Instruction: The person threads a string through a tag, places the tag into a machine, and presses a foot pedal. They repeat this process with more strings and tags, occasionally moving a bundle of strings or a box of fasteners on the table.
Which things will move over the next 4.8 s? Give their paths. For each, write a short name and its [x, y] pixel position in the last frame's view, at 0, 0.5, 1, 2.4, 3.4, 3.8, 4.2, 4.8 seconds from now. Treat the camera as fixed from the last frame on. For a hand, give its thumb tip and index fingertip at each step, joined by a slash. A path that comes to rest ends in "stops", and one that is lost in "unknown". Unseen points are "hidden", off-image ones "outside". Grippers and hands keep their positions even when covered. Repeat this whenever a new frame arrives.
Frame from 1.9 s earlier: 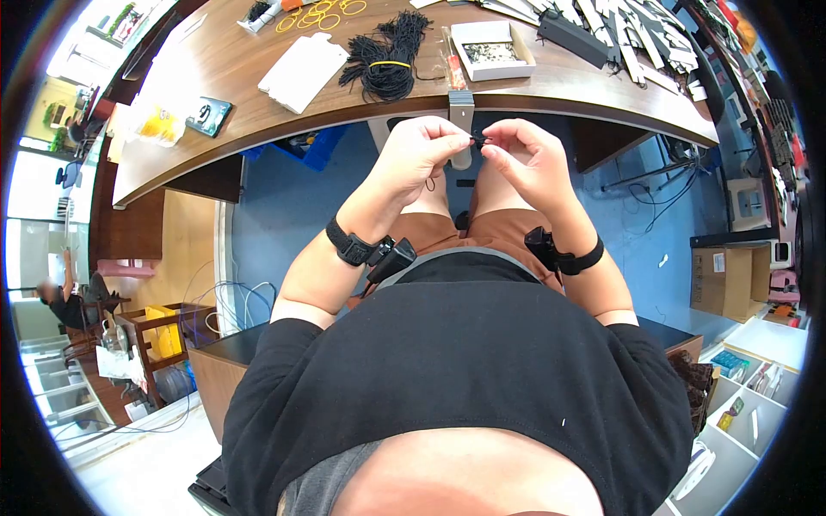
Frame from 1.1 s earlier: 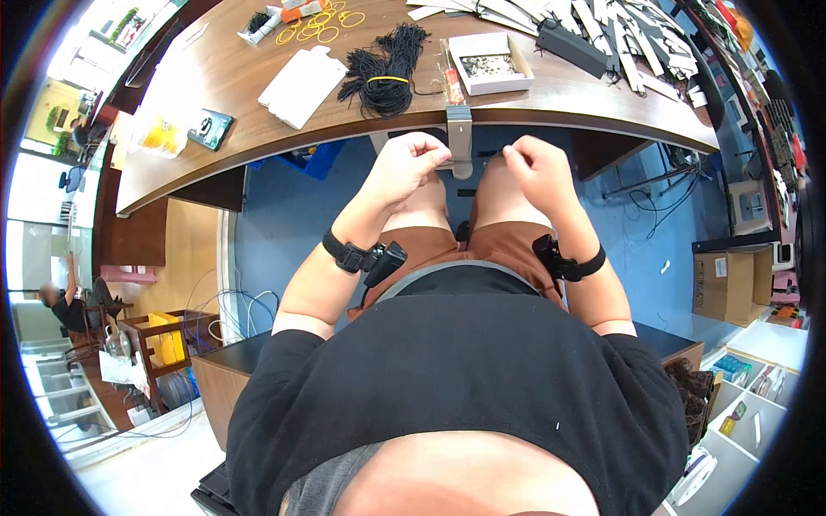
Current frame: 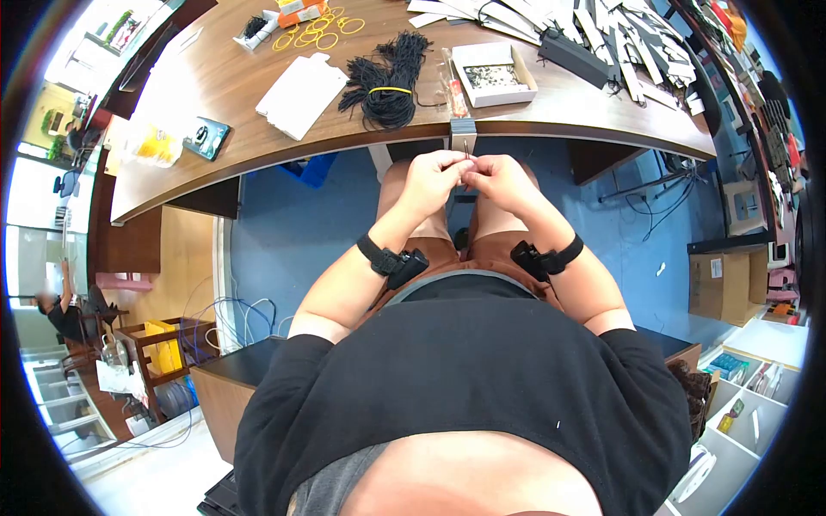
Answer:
white paper tag: [463, 146] [463, 146] [463, 146] [457, 151] [458, 151] [456, 160] [460, 174] [442, 180]
left hand: [468, 165]/[473, 161] [463, 164]/[466, 162] [466, 164]/[467, 162] [467, 165]/[469, 162] [466, 165]/[469, 165] [466, 174]/[469, 176] [465, 185]/[469, 184] [436, 179]/[435, 184]
right hand: [467, 176]/[467, 176] [479, 156]/[471, 141] [474, 155]/[473, 139] [474, 161]/[470, 146] [474, 155]/[473, 141] [475, 159]/[475, 150] [468, 154]/[470, 148] [497, 138]/[498, 149]

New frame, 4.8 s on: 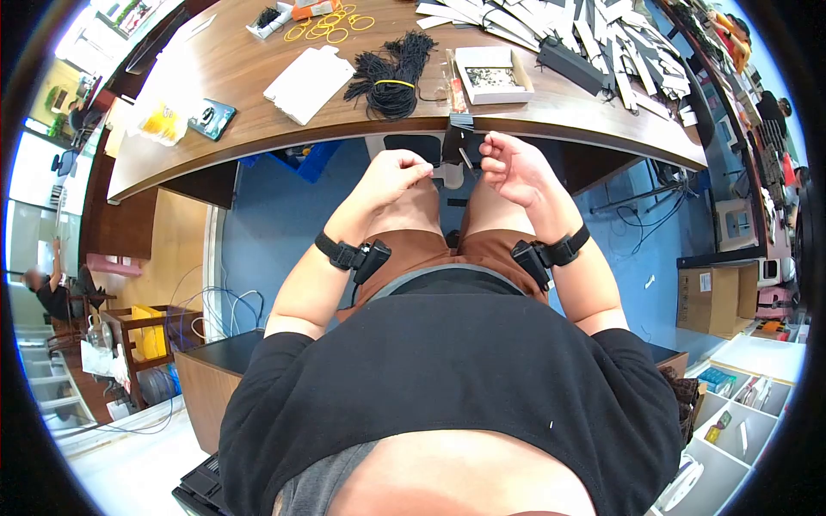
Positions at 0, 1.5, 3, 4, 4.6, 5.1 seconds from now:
white paper tag: [439, 169] [450, 183] hidden hidden hidden hidden
white paper tag: hidden hidden [454, 166] hidden [459, 138] [459, 138]
black string: hidden hidden hidden [387, 107] [406, 156] [443, 169]
left hand: [433, 168]/[432, 174] [440, 180]/[460, 154] [443, 165]/[441, 165] [423, 152]/[421, 153] [401, 123]/[426, 126] [451, 144]/[460, 162]
right hand: [493, 133]/[494, 143] [523, 122]/[509, 132] [460, 160]/[457, 159] [389, 111]/[393, 105] [414, 191]/[417, 186] [464, 143]/[455, 147]

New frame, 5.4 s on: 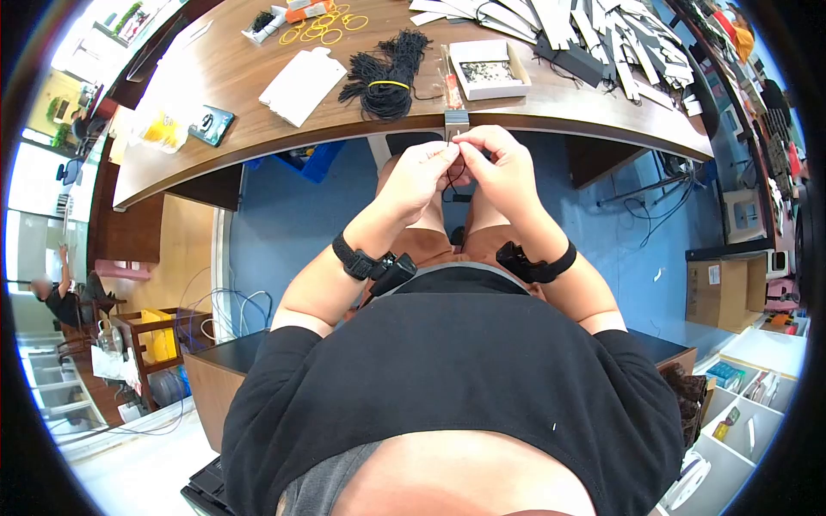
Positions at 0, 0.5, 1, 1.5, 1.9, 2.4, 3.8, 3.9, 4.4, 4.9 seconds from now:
black string: [454, 168] [449, 162] [448, 160] [453, 146] [428, 124] [449, 146] [450, 146] [450, 147] [441, 168] [433, 189]
left hand: [454, 144]/[470, 154] [442, 138]/[463, 146] [444, 139]/[457, 152] [447, 132]/[459, 144] [435, 120]/[445, 136] [458, 146]/[467, 159] [450, 148]/[457, 156] [452, 150]/[457, 158] [455, 164]/[462, 177] [455, 154]/[460, 146]
right hand: [464, 147]/[460, 138] [462, 171]/[460, 162] [461, 185]/[463, 178] [448, 176]/[456, 154] [477, 159]/[465, 157] [485, 74]/[488, 72] [465, 141]/[455, 136] [463, 144]/[455, 143] [452, 155]/[449, 149] [463, 145]/[460, 142]

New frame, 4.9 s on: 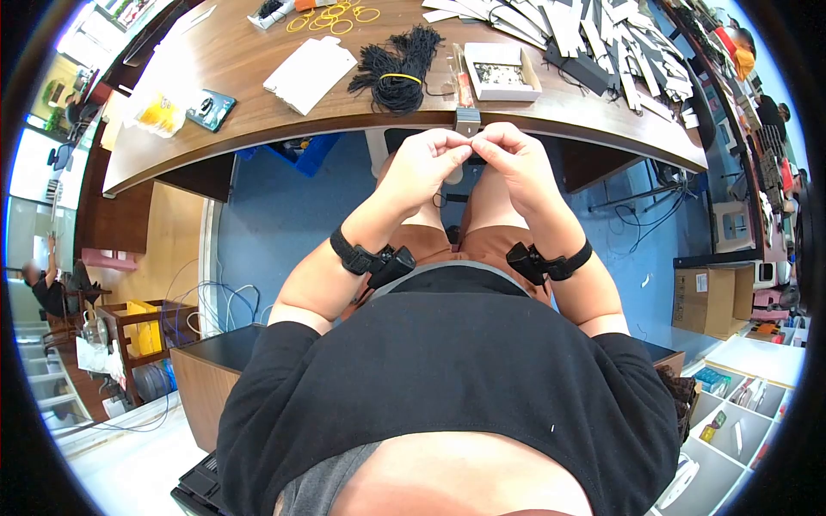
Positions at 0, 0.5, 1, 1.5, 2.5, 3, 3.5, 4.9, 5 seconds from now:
black string: [445, 184] [444, 186] [477, 157] [477, 159] [439, 189] [458, 152] [464, 154] [477, 154] [477, 155]
left hand: [470, 152]/[474, 144] [469, 156]/[475, 162] [477, 158]/[478, 162] [474, 155]/[477, 161] [456, 137]/[466, 145] [462, 160]/[463, 154] [465, 159]/[466, 156] [473, 149]/[476, 150] [474, 148]/[478, 146]
right hand: [479, 143]/[475, 140] [486, 157]/[477, 137] [485, 155]/[483, 153] [488, 158]/[485, 148] [477, 168]/[479, 163] [470, 153]/[471, 149] [480, 149]/[480, 160] [493, 157]/[494, 146] [492, 158]/[494, 146]

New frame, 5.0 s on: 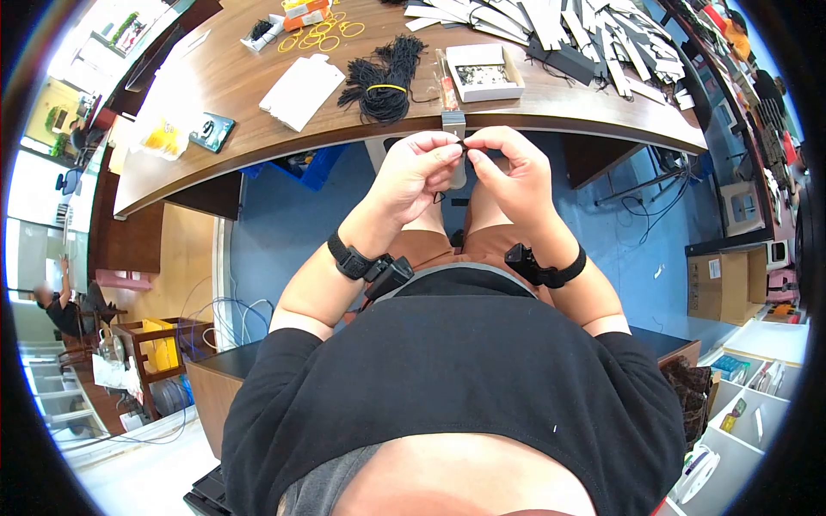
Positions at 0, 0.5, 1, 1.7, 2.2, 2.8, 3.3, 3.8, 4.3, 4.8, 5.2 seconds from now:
black string: [457, 155] [471, 152] [477, 157] [477, 164] [473, 164] [449, 165] [455, 165] [450, 166] [454, 132] [456, 149] [454, 146]
left hand: [453, 149]/[458, 147] [463, 159]/[466, 154] [470, 164]/[470, 159] [466, 168]/[471, 166] [467, 168]/[468, 165] [444, 154]/[449, 146] [451, 166]/[454, 130] [444, 166]/[454, 126] [436, 139]/[434, 136] [453, 147]/[452, 145] [452, 148]/[454, 147]
right hand: [472, 157]/[473, 145] [487, 156]/[491, 152] [498, 157]/[497, 155] [498, 166]/[498, 162] [487, 160]/[486, 138] [482, 162]/[479, 152] [463, 165]/[465, 167] [456, 166]/[460, 161] [467, 134]/[469, 136] [471, 143]/[471, 136] [462, 139]/[461, 128]

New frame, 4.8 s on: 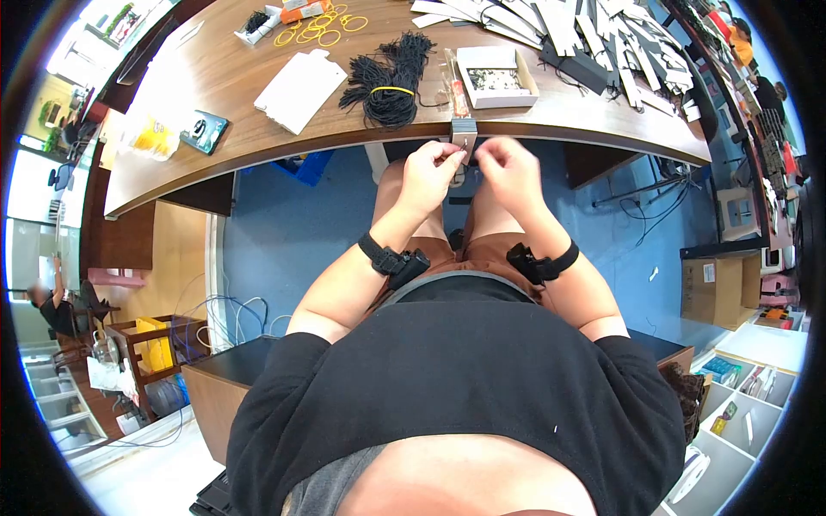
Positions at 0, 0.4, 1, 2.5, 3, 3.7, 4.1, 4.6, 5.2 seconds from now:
white paper tag: [463, 144] [463, 144] [456, 150] [442, 177] [451, 182] [467, 190] [465, 203] hidden hidden
white paper tag: hidden hidden hidden hidden hidden hidden hidden [276, 96] [462, 171]
black string: [465, 157] [464, 156] [463, 159] [457, 162] [446, 185] [481, 181] hidden hidden hidden
left hand: [462, 156]/[460, 153] [461, 158]/[462, 155] [460, 162]/[462, 161] [433, 185]/[427, 195] [442, 171]/[454, 176] [466, 202]/[482, 188] [450, 191]/[463, 160] [304, 106]/[286, 103] [453, 185]/[451, 179]
right hand: [481, 153]/[481, 145] [474, 150]/[474, 139] [474, 152]/[476, 141] [493, 148]/[479, 144] [453, 185]/[454, 173] [546, 115]/[529, 127] [478, 202]/[484, 199] [571, 14]/[568, 13] [467, 167]/[466, 168]

